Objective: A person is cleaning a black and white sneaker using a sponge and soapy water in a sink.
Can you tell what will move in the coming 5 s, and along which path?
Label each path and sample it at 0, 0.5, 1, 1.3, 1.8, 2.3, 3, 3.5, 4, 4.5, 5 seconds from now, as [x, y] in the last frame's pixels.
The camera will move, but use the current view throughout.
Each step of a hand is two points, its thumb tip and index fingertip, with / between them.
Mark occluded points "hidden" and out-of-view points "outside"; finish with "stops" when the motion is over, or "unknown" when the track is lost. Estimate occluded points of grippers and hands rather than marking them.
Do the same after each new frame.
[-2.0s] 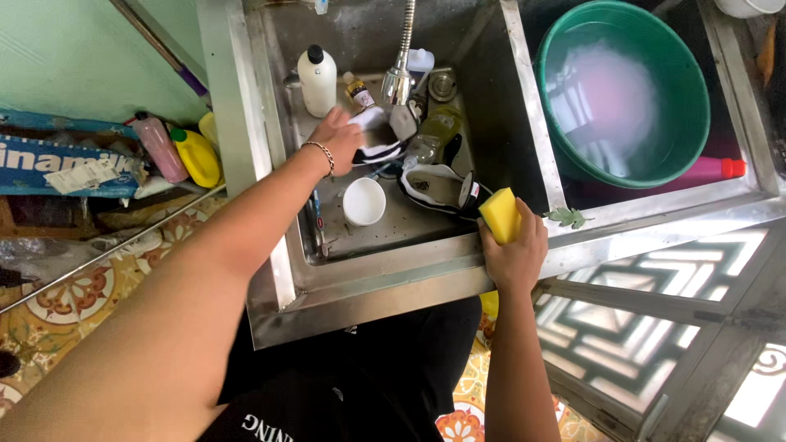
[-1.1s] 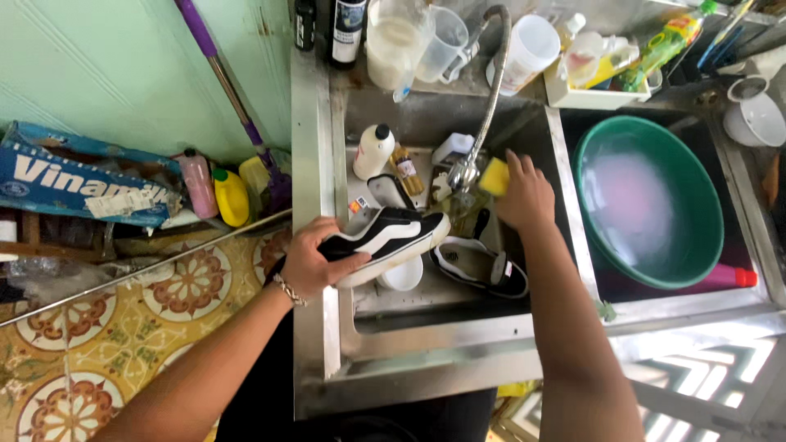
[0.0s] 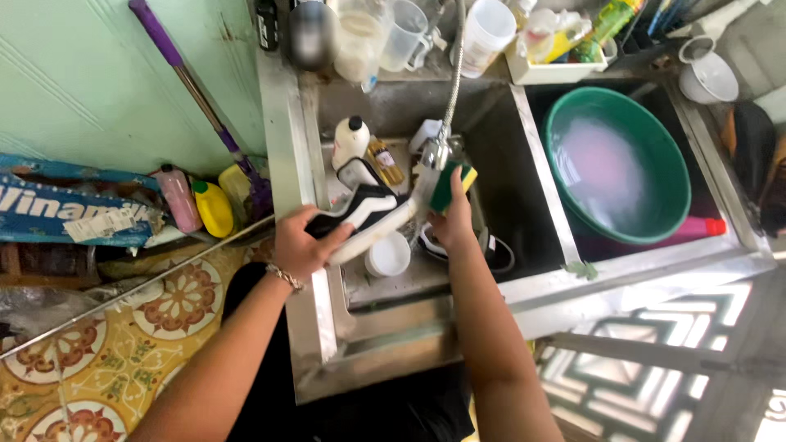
black and white sneaker with brown sole: [366, 219] [378, 228] [418, 211] [428, 208] [436, 210] [411, 221] [401, 228] [406, 225] [411, 212] [373, 231] [361, 213]
yellow and green sponge: [452, 184] [435, 233] [469, 214] [482, 210] [488, 211] [465, 213] [457, 218] [464, 219] [465, 217] [415, 231] [397, 249]
left hand: [349, 227]/[326, 233] [356, 212]/[348, 219] [366, 211]/[381, 223] [394, 217]/[382, 212] [383, 214]/[382, 209] [386, 208]/[380, 213] [399, 75]/[418, 60] [434, 89]/[461, 63] [406, 236]/[371, 200] [364, 279]/[362, 242] [351, 269]/[353, 228]
right hand: [457, 154]/[444, 177] [430, 212]/[420, 224] [449, 197]/[462, 203] [455, 195]/[481, 200] [462, 196]/[488, 208] [444, 194]/[455, 207] [436, 205]/[447, 209] [440, 202]/[452, 210] [447, 197]/[444, 199] [408, 259]/[431, 226] [396, 257]/[408, 241]

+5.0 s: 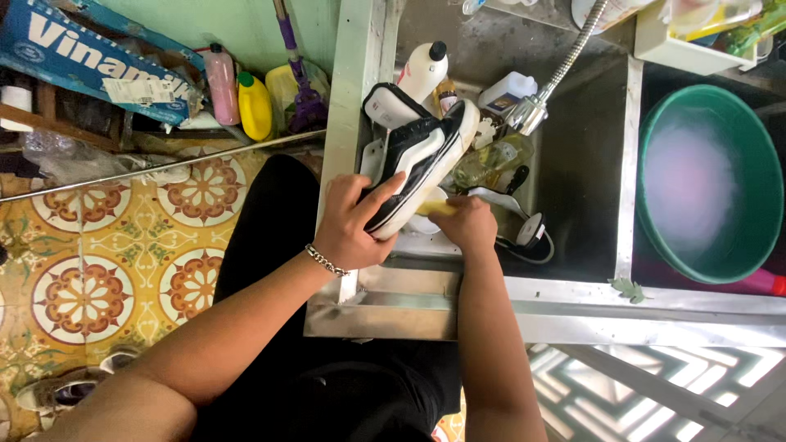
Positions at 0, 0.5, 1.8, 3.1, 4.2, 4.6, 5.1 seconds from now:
black and white sneaker with brown sole: [418, 162] [414, 168] [430, 249] stops
yellow and green sponge: [434, 209] [433, 208] [452, 267] [476, 251] [469, 256] [460, 262] [462, 262]
left hand: [388, 219]/[406, 177] [389, 220]/[404, 178] [410, 287]/[430, 252] stops
right hand: [430, 217]/[447, 204] [427, 217]/[444, 201] [440, 283]/[455, 261] [475, 254]/[479, 253] [478, 268]/[475, 269] [465, 271]/[471, 266] [469, 271]/[469, 272]

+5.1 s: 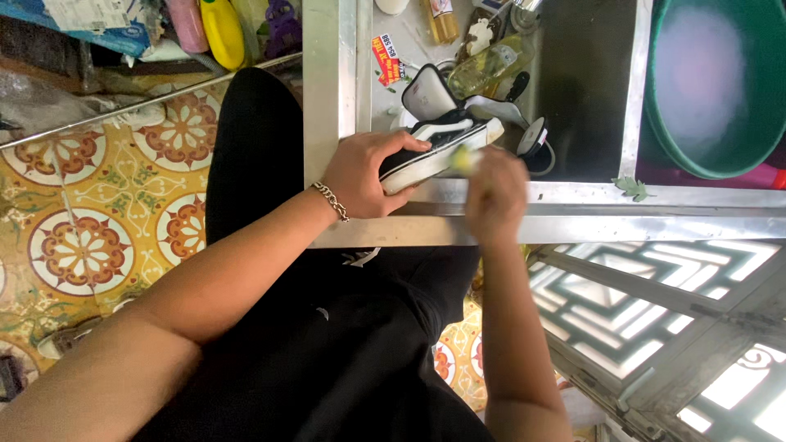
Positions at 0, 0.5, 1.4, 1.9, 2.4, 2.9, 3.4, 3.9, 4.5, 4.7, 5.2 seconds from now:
black and white sneaker with brown sole: [436, 147] [444, 142] [437, 146] [436, 147] [444, 144] [438, 146] [443, 153] [439, 149] [437, 168] [438, 171] [446, 167]
yellow and green sponge: [465, 161] [407, 179] [415, 172] [467, 157] [409, 182] [493, 145] [422, 184] [480, 151] [457, 171] [454, 173] [420, 208]
left hand: [412, 187]/[425, 148] [407, 198]/[424, 151] [408, 190]/[423, 147] [412, 189]/[425, 146] [408, 199]/[425, 153] [408, 194]/[419, 147] [400, 198]/[417, 156] [400, 192]/[413, 150] [403, 174]/[404, 144] [430, 252]/[417, 155] [415, 213]/[419, 161]
right hand: [473, 170]/[472, 172] [416, 188]/[416, 190] [425, 176]/[427, 190] [473, 165]/[472, 168] [427, 188]/[423, 193] [497, 151]/[501, 152] [435, 194]/[432, 200] [490, 158]/[485, 166] [457, 177]/[465, 175] [454, 178]/[464, 177] [433, 214]/[435, 224]

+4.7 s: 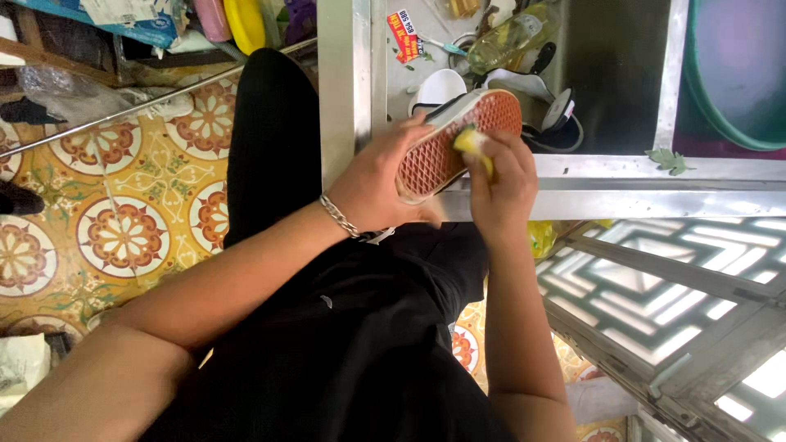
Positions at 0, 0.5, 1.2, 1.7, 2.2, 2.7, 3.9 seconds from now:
yellow and green sponge: [472, 146] [437, 183] [480, 168] [442, 185] [407, 191] [464, 146] [409, 162]
left hand: [447, 227]/[433, 127] [432, 190]/[436, 134] [432, 187]/[435, 135] [439, 185]/[430, 135] [420, 170]/[422, 132] [432, 191]/[433, 130] [426, 198]/[422, 132]
right hand: [472, 151]/[482, 150] [450, 189]/[452, 199] [480, 173]/[481, 172] [457, 194]/[456, 200] [404, 200]/[411, 197] [464, 159]/[477, 148] [430, 166]/[430, 176]

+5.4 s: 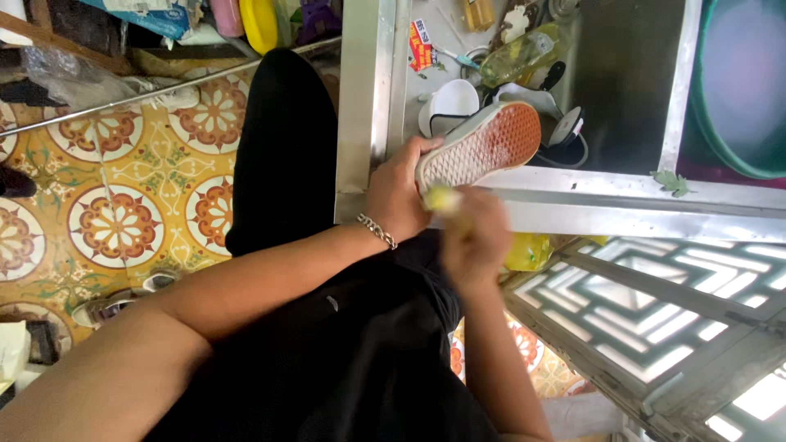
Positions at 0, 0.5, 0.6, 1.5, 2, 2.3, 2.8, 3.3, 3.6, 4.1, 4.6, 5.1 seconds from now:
black and white sneaker with brown sole: [478, 147] [475, 151] [476, 150] [478, 147] [478, 151] [478, 152] [478, 151] [473, 154] [471, 152] [466, 150] [418, 89] [422, 118]
yellow and green sponge: [442, 200] [437, 205] [418, 193] [422, 184] [488, 169] [466, 180] [520, 160] [463, 157] [475, 143] [497, 130] [511, 133] [522, 136]
left hand: [452, 189]/[443, 142] [449, 185]/[439, 144] [448, 187]/[437, 144] [442, 187]/[433, 144] [440, 193]/[436, 146] [444, 188]/[435, 146] [441, 189]/[434, 143] [421, 198]/[418, 144] [427, 199]/[416, 143] [426, 189]/[418, 139] [381, 149]/[339, 94] [380, 173]/[347, 120]
right hand: [452, 207]/[451, 224] [435, 210]/[442, 213] [423, 195]/[425, 204] [431, 187]/[430, 199] [501, 178]/[495, 193] [475, 185]/[472, 197] [519, 170]/[525, 169] [469, 167]/[468, 173] [487, 155]/[484, 169] [506, 145]/[502, 158] [467, 91]/[468, 93] [516, 114]/[516, 94]

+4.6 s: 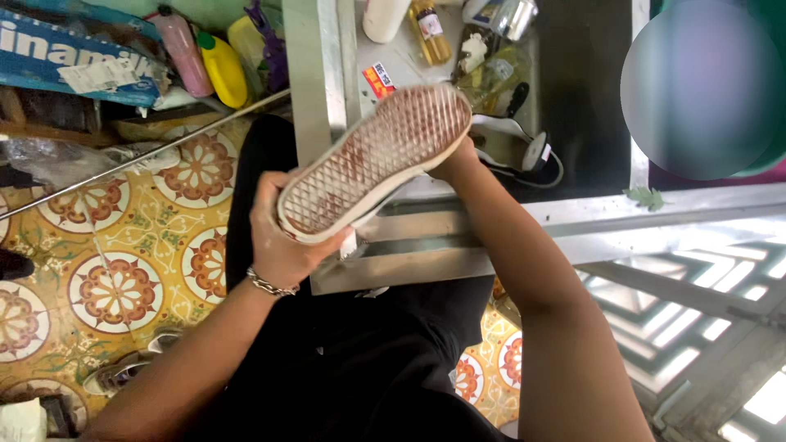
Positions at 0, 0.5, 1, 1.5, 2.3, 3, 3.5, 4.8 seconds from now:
black and white sneaker with brown sole: [375, 162] [384, 187] [423, 220] [419, 221] [416, 224] [414, 224] [418, 226] [422, 216]
yellow and green sponge: [480, 176] [494, 172] [443, 206] [492, 168] [458, 173] [459, 172] [496, 183] [405, 238]
left hand: [346, 225]/[297, 180] [349, 246]/[310, 199] [393, 266]/[367, 221] [383, 269]/[364, 225] [385, 275]/[363, 233] [382, 272]/[362, 233] [380, 273]/[356, 232] [392, 257]/[364, 219]
right hand: [433, 135]/[435, 134] [484, 152]/[482, 131] [455, 221]/[452, 236] [505, 182]/[502, 190] [467, 181]/[460, 192] [470, 181]/[467, 198] [498, 191]/[500, 184] [415, 247]/[407, 246]

